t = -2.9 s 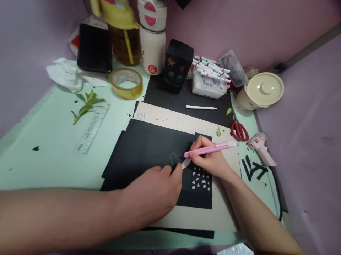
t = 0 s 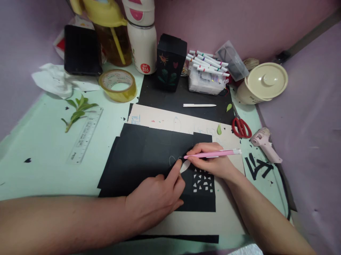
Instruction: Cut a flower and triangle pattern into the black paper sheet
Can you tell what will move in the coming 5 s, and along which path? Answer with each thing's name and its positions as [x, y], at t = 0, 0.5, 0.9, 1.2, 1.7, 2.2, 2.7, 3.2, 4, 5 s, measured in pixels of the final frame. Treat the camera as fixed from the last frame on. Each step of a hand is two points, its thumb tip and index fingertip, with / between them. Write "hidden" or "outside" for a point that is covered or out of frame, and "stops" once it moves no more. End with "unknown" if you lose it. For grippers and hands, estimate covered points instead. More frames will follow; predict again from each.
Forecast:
pink craft knife: [213, 154] [213, 155] [214, 156] [214, 166] [216, 168] [214, 179] [217, 179] [216, 178] [215, 184] [207, 197]
black paper sheet with cut pattern: [162, 169] [162, 169] [162, 169] [162, 169] [162, 169] [162, 169] [162, 169] [161, 173] [159, 175] [158, 184]
left hand: [177, 200]/[176, 179] [177, 200]/[176, 180] [178, 199]/[175, 180] [178, 198]/[174, 181] [178, 200]/[174, 182] [176, 200]/[175, 181] [179, 203]/[175, 180] [178, 213]/[185, 181] [173, 180]/[176, 170] [167, 175]/[174, 168]
right hand: [188, 158]/[188, 159] [188, 158]/[187, 160] [188, 157]/[190, 160] [188, 159]/[192, 165] [189, 160]/[190, 162] [189, 162]/[193, 170] [190, 164]/[194, 170] [189, 166]/[190, 167] [190, 166]/[192, 172] [188, 171]/[187, 175]

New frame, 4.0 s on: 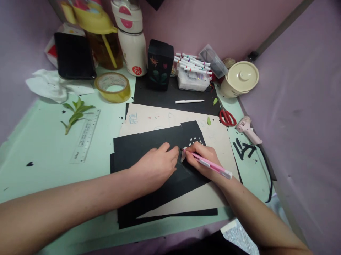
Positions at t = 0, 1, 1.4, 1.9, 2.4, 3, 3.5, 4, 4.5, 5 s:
pink craft knife: [209, 164] [203, 175] [203, 179] [204, 184] [203, 189] [203, 192] [206, 193] [212, 158] stops
left hand: [173, 168]/[174, 160] [167, 164]/[173, 159] [167, 164]/[173, 159] [169, 164]/[174, 157] [172, 163]/[174, 154] stops
right hand: [187, 153]/[189, 158] [185, 157]/[185, 161] [186, 159]/[186, 163] [186, 161]/[186, 165] [186, 164]/[185, 168] [187, 166]/[187, 172] [187, 167]/[186, 173] [190, 151]/[190, 153] [187, 150]/[186, 150] [189, 153]/[188, 156]

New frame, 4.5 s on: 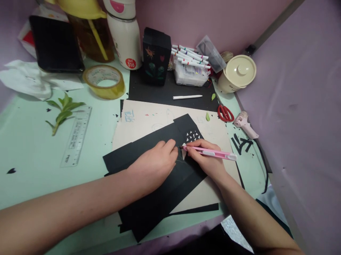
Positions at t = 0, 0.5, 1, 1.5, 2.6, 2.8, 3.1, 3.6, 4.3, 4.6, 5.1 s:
pink craft knife: [210, 152] [212, 154] [209, 154] [210, 157] [206, 139] [201, 138] [203, 136] [205, 139] [217, 156] [216, 168] [204, 182]
right hand: [187, 147]/[186, 148] [189, 150]/[189, 153] [187, 149]/[186, 149] [188, 151]/[189, 155] [183, 145]/[184, 148] [181, 146]/[183, 148] [181, 145]/[183, 145] [183, 145]/[184, 148] [194, 153]/[191, 151] [193, 160]/[190, 156] [186, 167]/[183, 162]

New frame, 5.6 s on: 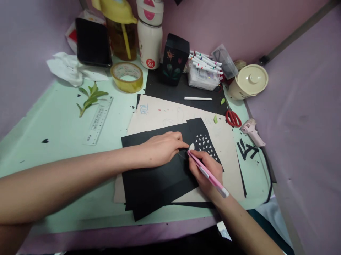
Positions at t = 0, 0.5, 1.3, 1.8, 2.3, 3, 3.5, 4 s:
pink craft knife: [208, 174] [202, 178] [203, 181] [205, 179] stops
left hand: [177, 150]/[189, 149] [178, 149]/[190, 149] [174, 149]/[178, 149] [171, 156]/[178, 154] [170, 157]/[178, 154] [171, 156]/[180, 152] stops
right hand: [191, 160]/[189, 154] [189, 160]/[186, 155] [192, 161]/[187, 160] [192, 161]/[188, 158] [193, 160]/[189, 158] [191, 160]/[189, 159] [193, 162]/[188, 160] [192, 160]/[188, 157]

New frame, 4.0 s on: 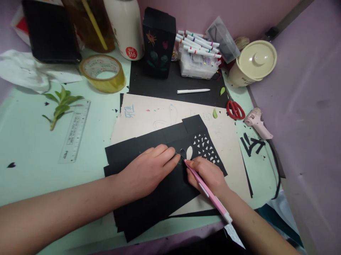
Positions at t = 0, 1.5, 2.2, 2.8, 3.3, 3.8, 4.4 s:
pink craft knife: [207, 191] [209, 192] [211, 196] [215, 199] [211, 197] [214, 199] [227, 178]
right hand: [190, 167]/[184, 165] [190, 168]/[185, 167] [191, 170]/[190, 178] [193, 171]/[193, 179] [191, 171]/[188, 175] [195, 170]/[191, 177] [202, 163]/[200, 164]

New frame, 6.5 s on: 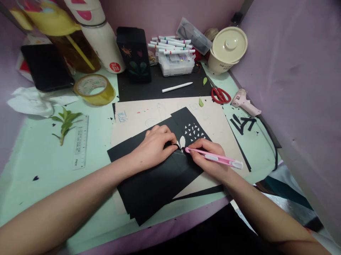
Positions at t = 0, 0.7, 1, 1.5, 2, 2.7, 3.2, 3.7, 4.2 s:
pink craft knife: [214, 157] [213, 159] [214, 157] [203, 154] [238, 119] [236, 150] [214, 165] [213, 160] [239, 151]
black paper sheet with cut pattern: [160, 161] [160, 161] [160, 161] [160, 161] [160, 161] [161, 160] [159, 160] [162, 153] [166, 143]
small black petal-shaped paper cutout: [178, 145] [179, 148] [180, 149] [181, 147] [219, 109] [228, 110] stops
left hand: [177, 146]/[175, 147] [176, 146]/[173, 147] [174, 144]/[172, 146] [177, 146]/[174, 147] [176, 145]/[175, 146] [175, 148]/[175, 144] [159, 158]/[165, 145] [160, 167]/[166, 148] [172, 154]/[169, 139]
right hand: [192, 150]/[189, 153] [193, 152]/[190, 156] [192, 150]/[190, 153] [184, 149]/[186, 138] [226, 111]/[228, 101] [222, 135]/[223, 128] [203, 155]/[198, 146] [202, 152]/[199, 141] [222, 138]/[209, 130]

